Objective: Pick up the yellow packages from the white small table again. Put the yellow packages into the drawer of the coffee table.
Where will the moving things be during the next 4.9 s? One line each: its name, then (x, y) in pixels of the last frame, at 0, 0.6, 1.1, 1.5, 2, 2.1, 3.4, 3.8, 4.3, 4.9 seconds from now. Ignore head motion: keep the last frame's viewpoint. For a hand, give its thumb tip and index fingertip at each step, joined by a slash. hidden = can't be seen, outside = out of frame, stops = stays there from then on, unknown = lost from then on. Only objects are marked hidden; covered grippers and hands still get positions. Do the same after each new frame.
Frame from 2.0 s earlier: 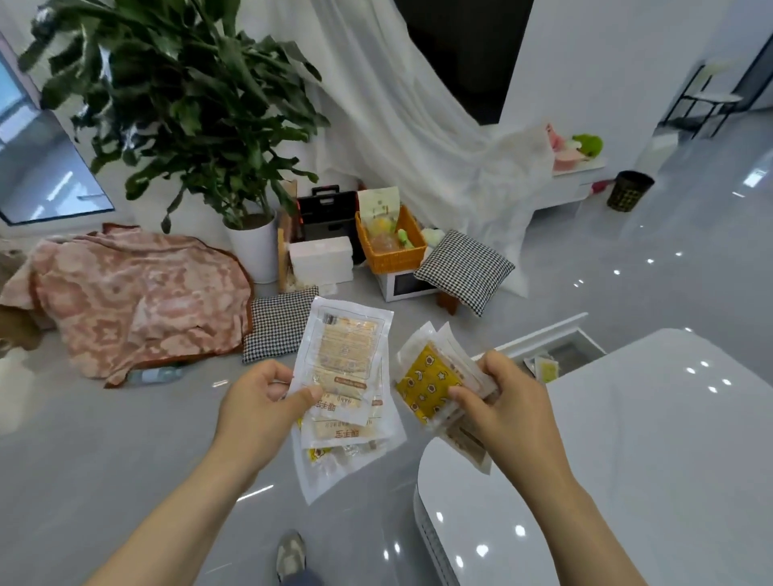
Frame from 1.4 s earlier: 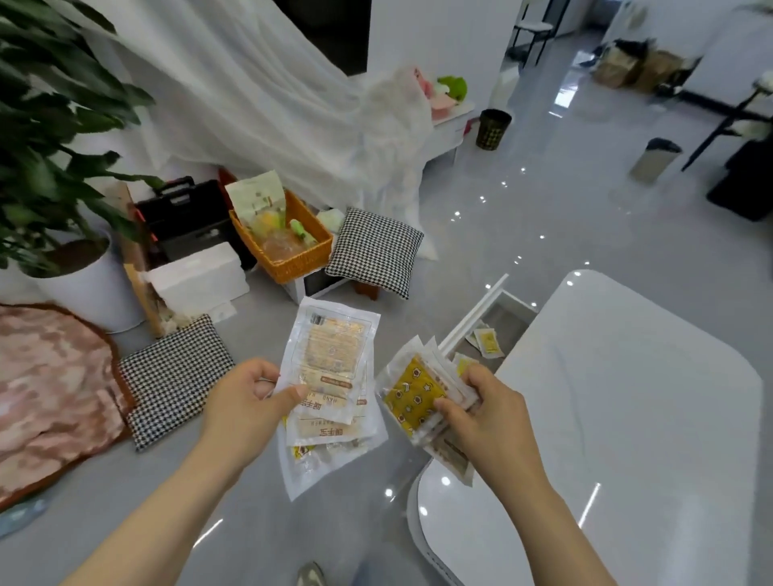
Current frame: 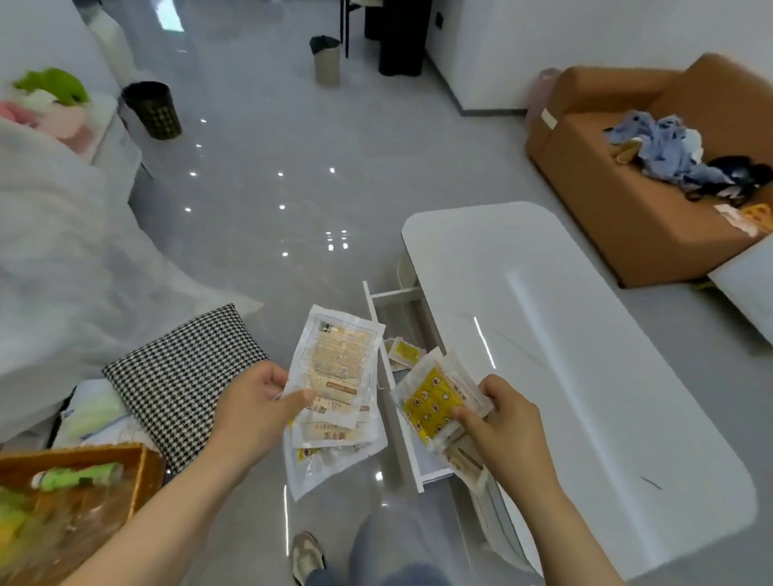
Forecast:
bunch of beige-label packets: (335, 396) (368, 283) (409, 242) (434, 213) (417, 248) (415, 259) (402, 323) (404, 320) (415, 308) (414, 257)
bunch of yellow and beige packets: (440, 411) (455, 328) (484, 304) (468, 291) (440, 314) (438, 322) (412, 363) (412, 351) stops
left hand: (312, 391)/(299, 390) (355, 273)/(345, 271) (400, 230)/(392, 225) (431, 207)/(425, 201) (416, 242)/(413, 234) (414, 252)/(411, 246) (401, 316)/(403, 310) (400, 317)/(407, 312) (408, 320)/(416, 320) (458, 294)/(482, 298)
right hand: (455, 405)/(474, 411) (466, 315)/(479, 319) (495, 294)/(508, 298) (476, 283)/(484, 288) (447, 308)/(452, 309) (445, 317)/(450, 315) (420, 358)/(424, 361) (422, 350)/(424, 353) (427, 379)/(433, 384) (460, 354)/(479, 360)

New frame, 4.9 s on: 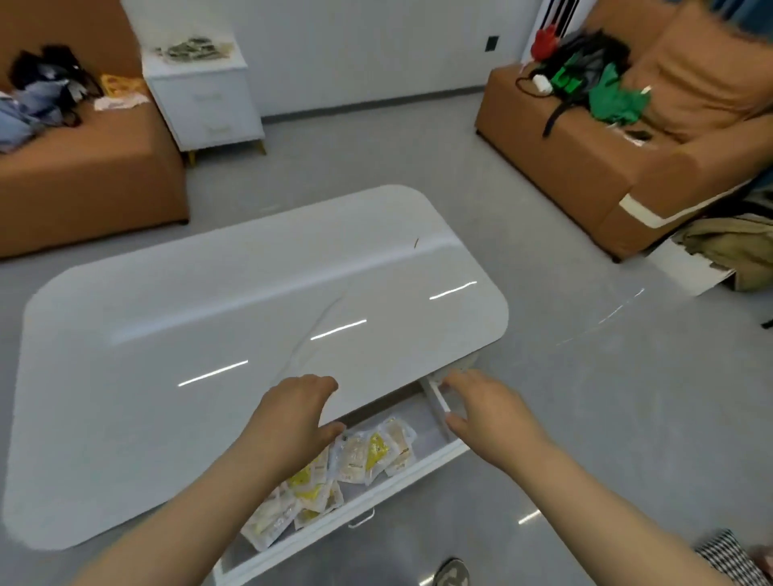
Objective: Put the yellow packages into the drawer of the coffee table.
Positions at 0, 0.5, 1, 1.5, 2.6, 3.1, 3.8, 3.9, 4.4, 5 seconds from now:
left hand: (352, 416)/(347, 375) outside outside outside outside outside outside outside outside outside
right hand: (447, 405)/(441, 378) outside outside outside outside outside outside outside outside outside

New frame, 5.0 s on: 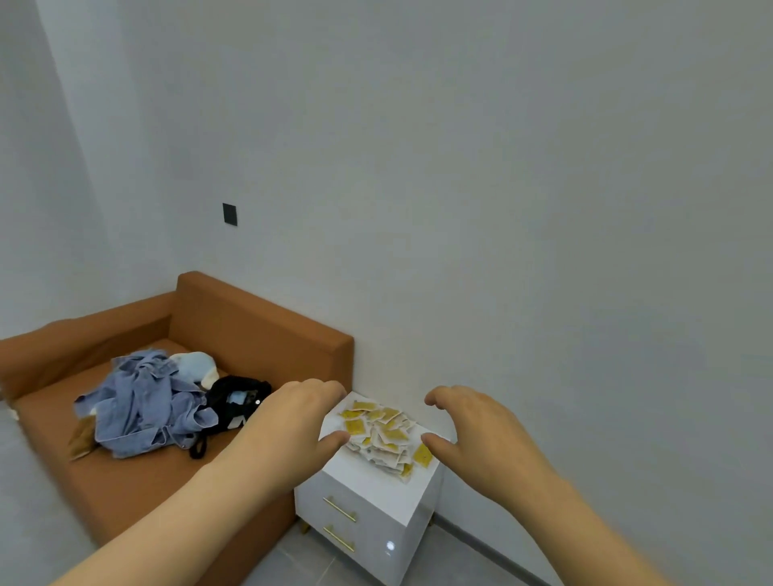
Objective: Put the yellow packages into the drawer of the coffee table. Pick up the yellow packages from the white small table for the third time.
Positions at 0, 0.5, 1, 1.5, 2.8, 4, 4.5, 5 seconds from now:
left hand: (358, 422)/(353, 388) (349, 351)/(342, 339) (337, 348)/(339, 339) (353, 374)/(352, 370) (360, 429)/(348, 420) (357, 427)/(345, 418) (356, 425)/(347, 423) (365, 424)/(356, 422)
right hand: (420, 425)/(418, 391) (389, 352)/(392, 338) (379, 358)/(384, 351) (398, 381)/(403, 379) (382, 429)/(406, 437) (376, 433)/(388, 436) (382, 433)/(390, 432) (385, 432)/(392, 431)

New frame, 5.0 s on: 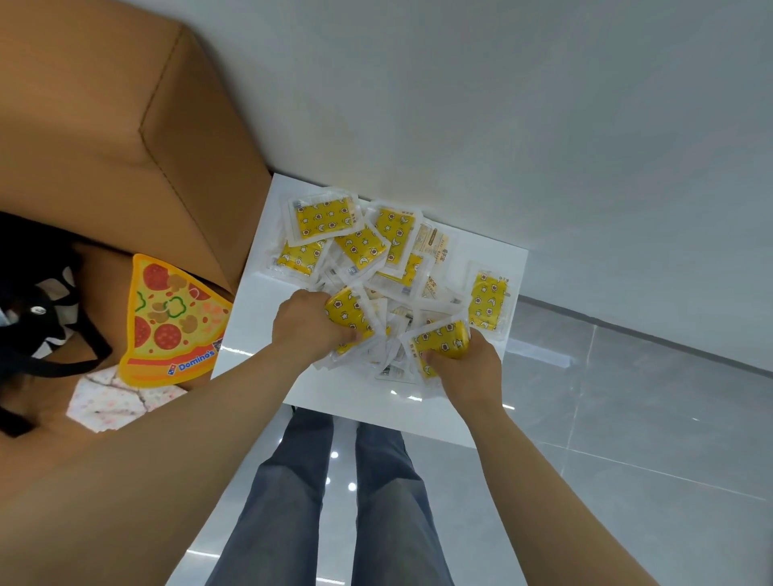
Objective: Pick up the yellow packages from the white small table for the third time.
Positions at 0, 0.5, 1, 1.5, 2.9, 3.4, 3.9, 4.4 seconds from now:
fanned bunch of yellow packets: (353, 319) (341, 320) (291, 283) hidden hidden hidden hidden hidden
bunch of yellow packets: (436, 344) (447, 343) (472, 333) hidden hidden hidden hidden hidden
left hand: (366, 331)/(338, 320) (351, 331)/(327, 320) (300, 299)/(268, 288) unknown
right hand: (426, 347)/(440, 332) (437, 348)/(449, 331) (459, 347)/(470, 327) unknown

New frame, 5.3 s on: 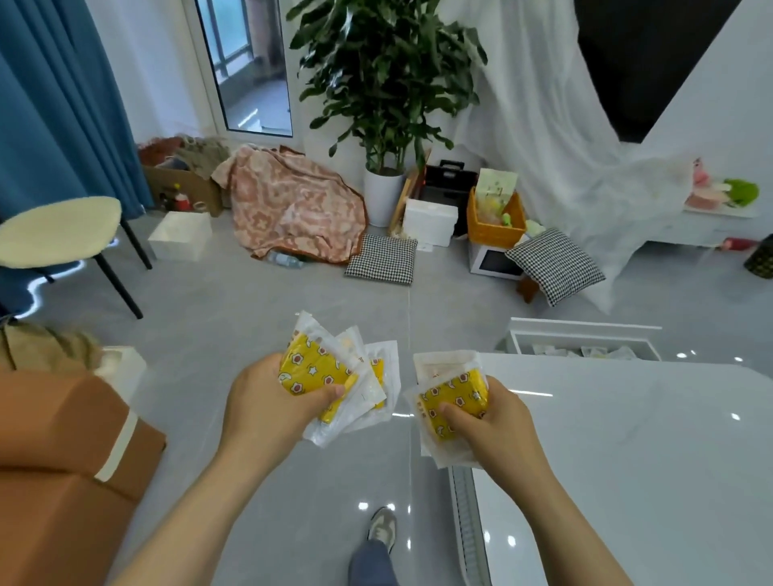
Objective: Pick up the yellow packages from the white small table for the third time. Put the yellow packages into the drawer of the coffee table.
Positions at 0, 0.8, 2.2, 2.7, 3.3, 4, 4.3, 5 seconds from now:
fanned bunch of yellow packets: (335, 378) (425, 228) (513, 169) (550, 165) (593, 186) (649, 237) (649, 263) (595, 331)
bunch of yellow packets: (449, 405) (488, 269) (545, 210) (562, 204) (591, 220) (619, 265) (599, 276) (553, 332)
left hand: (345, 387)/(319, 384) (428, 230)/(419, 224) (514, 168)/(509, 162) (549, 162)/(548, 158) (592, 183)/(593, 178) (649, 232)/(653, 230) (651, 259)/(659, 259) (596, 325)/(602, 332)
right hand: (442, 406)/(448, 396) (484, 259)/(489, 254) (544, 199)/(550, 197) (561, 196)/(569, 194) (595, 211)/(601, 215) (625, 257)/(625, 261) (605, 271)/(607, 272) (561, 327)/(558, 330)

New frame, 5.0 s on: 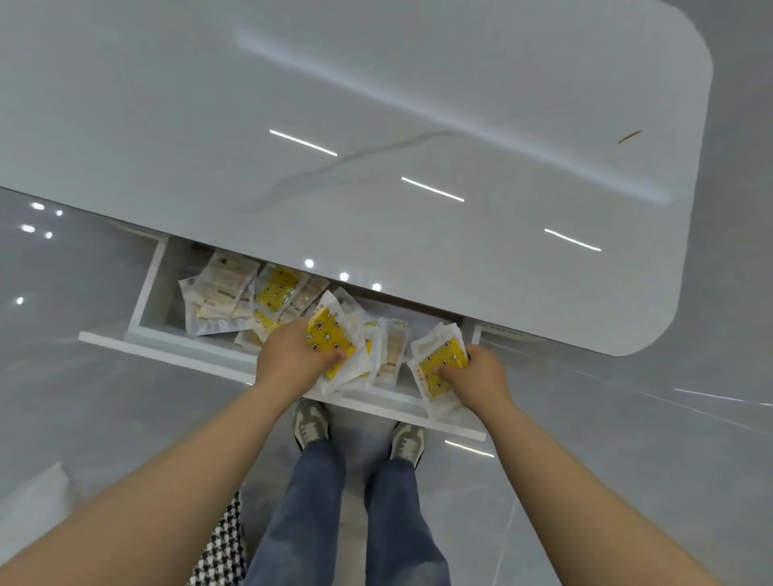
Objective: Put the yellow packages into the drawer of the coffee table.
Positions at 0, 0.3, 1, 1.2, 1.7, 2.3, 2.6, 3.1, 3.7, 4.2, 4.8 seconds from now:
fanned bunch of yellow packets: (341, 342) (356, 333) (381, 325) (384, 324) (384, 324) (384, 324) hidden hidden hidden hidden hidden
bunch of yellow packets: (440, 366) (429, 359) (427, 351) (431, 353) (431, 353) (431, 353) hidden hidden hidden hidden hidden
left hand: (348, 348)/(327, 334) (362, 341)/(348, 335) (377, 341)/(369, 319) (378, 350)/(371, 327) (436, 427)/(434, 365) unknown
right hand: (438, 366)/(445, 362) (428, 355)/(430, 353) (438, 339)/(454, 323) (443, 354)/(451, 341) (571, 464)/(561, 413) unknown

